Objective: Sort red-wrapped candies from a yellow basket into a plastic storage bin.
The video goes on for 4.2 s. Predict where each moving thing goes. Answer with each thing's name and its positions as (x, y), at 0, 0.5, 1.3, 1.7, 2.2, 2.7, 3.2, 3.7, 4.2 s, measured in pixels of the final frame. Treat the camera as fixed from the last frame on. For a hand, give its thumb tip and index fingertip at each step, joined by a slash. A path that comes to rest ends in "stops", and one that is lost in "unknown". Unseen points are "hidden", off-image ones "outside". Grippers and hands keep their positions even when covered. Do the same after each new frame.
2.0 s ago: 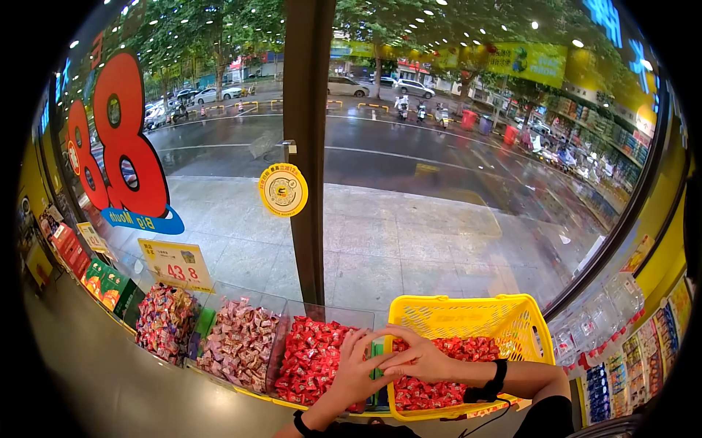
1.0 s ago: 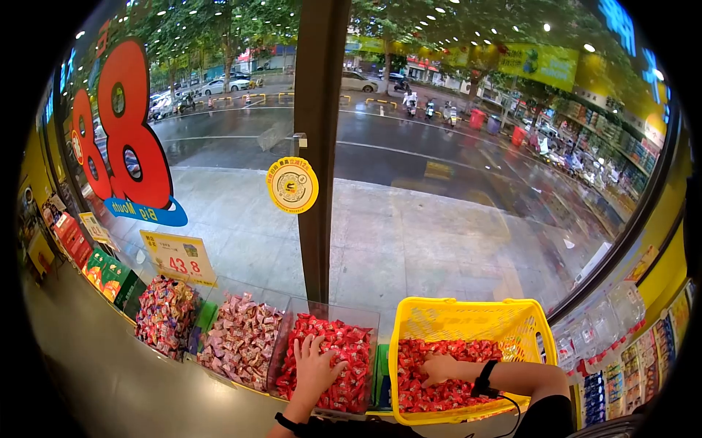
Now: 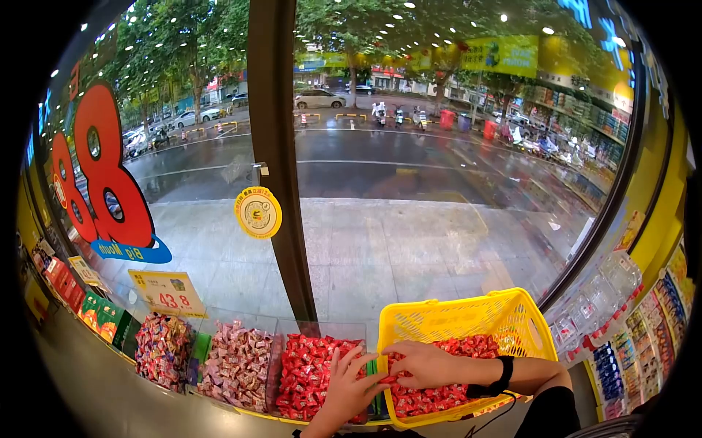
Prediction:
red-wrapped candy: hidden hidden (393, 370) (380, 377) hidden hidden hidden hidden hidden
red-wrapped candy: hidden hidden hidden hidden hidden hidden hidden (405, 375) (391, 395)
left hand: (384, 386)/(382, 376) (327, 385)/(322, 381) (377, 388)/(367, 367) (378, 385)/(377, 376) (336, 376)/(334, 370) (336, 383)/(335, 371) (346, 382)/(347, 371) (386, 395)/(384, 372) (385, 402)/(385, 391)
right hand: (397, 383)/(392, 375) (413, 383)/(410, 372) (397, 372)/(396, 366) (386, 382)/(383, 372) (416, 379)/(410, 366) (414, 391)/(414, 380) (419, 379)/(421, 377) (410, 380)/(405, 372) (399, 400)/(398, 393)

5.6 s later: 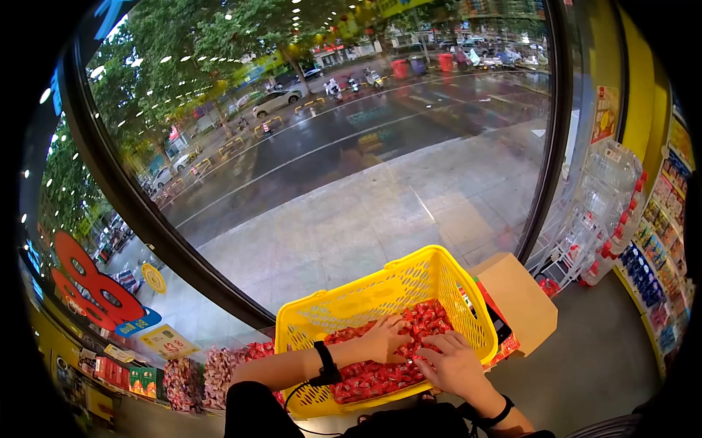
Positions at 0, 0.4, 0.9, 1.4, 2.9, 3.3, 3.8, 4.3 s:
red-wrapped candy: (415, 356) (417, 360) (415, 355) (353, 377) hidden hidden hidden hidden
red-wrapped candy: hidden hidden hidden hidden (364, 369) (414, 355) (410, 355) (403, 366)
left hand: (402, 359)/(411, 341) (395, 381)/(399, 371) (397, 375)/(396, 363) (360, 391)/(357, 377) (266, 342)/(267, 327) (394, 332)/(397, 324) (384, 352)/(382, 344) (394, 370)/(390, 354)
right hand: (419, 363)/(421, 353) (420, 362)/(422, 354) (419, 362)/(421, 351) (363, 387)/(361, 378) (370, 371)/(369, 364) (417, 357)/(420, 349) (415, 361)/(418, 354) (400, 375)/(403, 361)

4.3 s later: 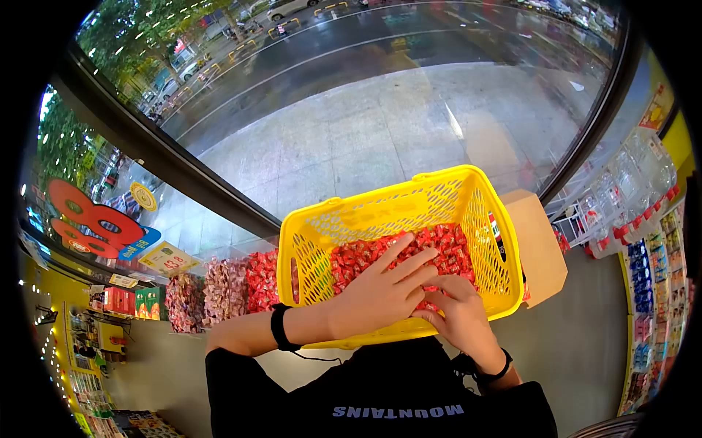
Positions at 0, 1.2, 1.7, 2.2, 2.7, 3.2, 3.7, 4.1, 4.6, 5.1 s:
left hand: (412, 309)/(411, 290) (273, 302)/(267, 302) (269, 298)/(265, 294) (269, 300)/(263, 292) (295, 310)/(286, 300) (271, 309)/(266, 304) (277, 302)/(269, 293) (277, 299)/(271, 291) (266, 302)/(258, 292) (252, 311)/(240, 298)
right hand: (417, 315)/(423, 299) (391, 286)/(396, 271) (397, 282)/(401, 276) (371, 285)/(373, 275) (305, 313)/(300, 298) (373, 303)/(370, 279) (370, 297)/(362, 285) (369, 296)/(358, 282) (361, 300)/(352, 289) (353, 295)/(354, 289)

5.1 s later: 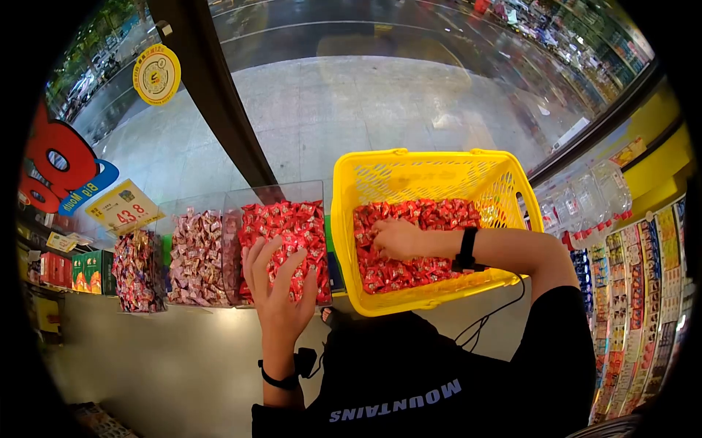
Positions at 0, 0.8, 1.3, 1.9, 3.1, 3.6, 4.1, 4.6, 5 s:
left hand: (308, 272)/(301, 252) (284, 263)/(279, 257) (278, 270)/(277, 256) (311, 274)/(304, 254) (311, 300)/(307, 289) (318, 292)/(316, 280) (340, 277)/(335, 264) (278, 283)/(267, 272) (301, 276)/(290, 257)
right hand: (384, 258)/(382, 252) (388, 248)/(379, 234) (382, 257)/(378, 249) (369, 250)/(361, 243) (397, 267)/(389, 259) (392, 256)/(392, 247) (356, 273)/(349, 264) (378, 242)/(362, 211) (381, 247)/(372, 235)

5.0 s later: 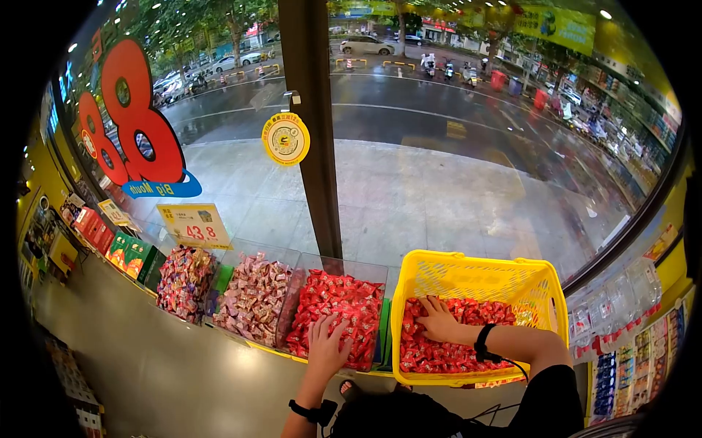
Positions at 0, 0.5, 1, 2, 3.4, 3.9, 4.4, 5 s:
red-wrapped candy: hidden hidden (417, 333) (369, 319) hidden hidden hidden hidden
left hand: (350, 341)/(346, 322) (364, 334)/(363, 316) (415, 345)/(408, 329) (368, 327)/(362, 318) (480, 353)/(490, 335) (486, 348)/(496, 338) (521, 356)/(525, 340) (352, 325)/(345, 318)
right hand: (422, 334)/(417, 323) (424, 332)/(427, 322) (423, 345)/(426, 333) (416, 345)/(415, 333) (534, 347)/(537, 338) (534, 348)/(538, 338) (521, 354)/(526, 345) (490, 355)/(494, 349)

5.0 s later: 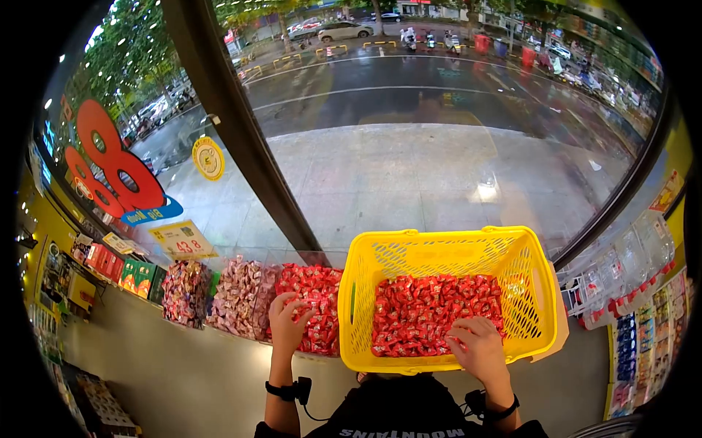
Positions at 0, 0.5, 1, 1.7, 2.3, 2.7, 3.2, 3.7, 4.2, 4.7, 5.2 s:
red-wrapped candy: hidden hidden hidden (384, 295) (326, 339) hidden hidden hidden hidden hidden hidden
red-wrapped candy: hidden hidden hidden hidden hidden hidden hidden hidden (333, 308) (318, 325) hidden
left hand: (312, 313)/(304, 307) (305, 309)/(299, 304) (307, 316)/(300, 300) (307, 320)/(305, 309) (333, 347)/(326, 332) (308, 321)/(302, 315) (309, 320)/(302, 312) (310, 320)/(303, 310) (311, 322)/(307, 295) (317, 331)/(313, 318) (300, 303)/(296, 301)
right hand: (450, 341)/(452, 334) (419, 331)/(422, 325) (394, 315)/(389, 294) (383, 303)/(389, 302) (332, 345)/(335, 337) (383, 306)/(379, 293) (390, 304)/(387, 302) (396, 306)/(399, 298) (337, 315)/(343, 308) (329, 334)/(331, 325) (403, 303)/(408, 295)

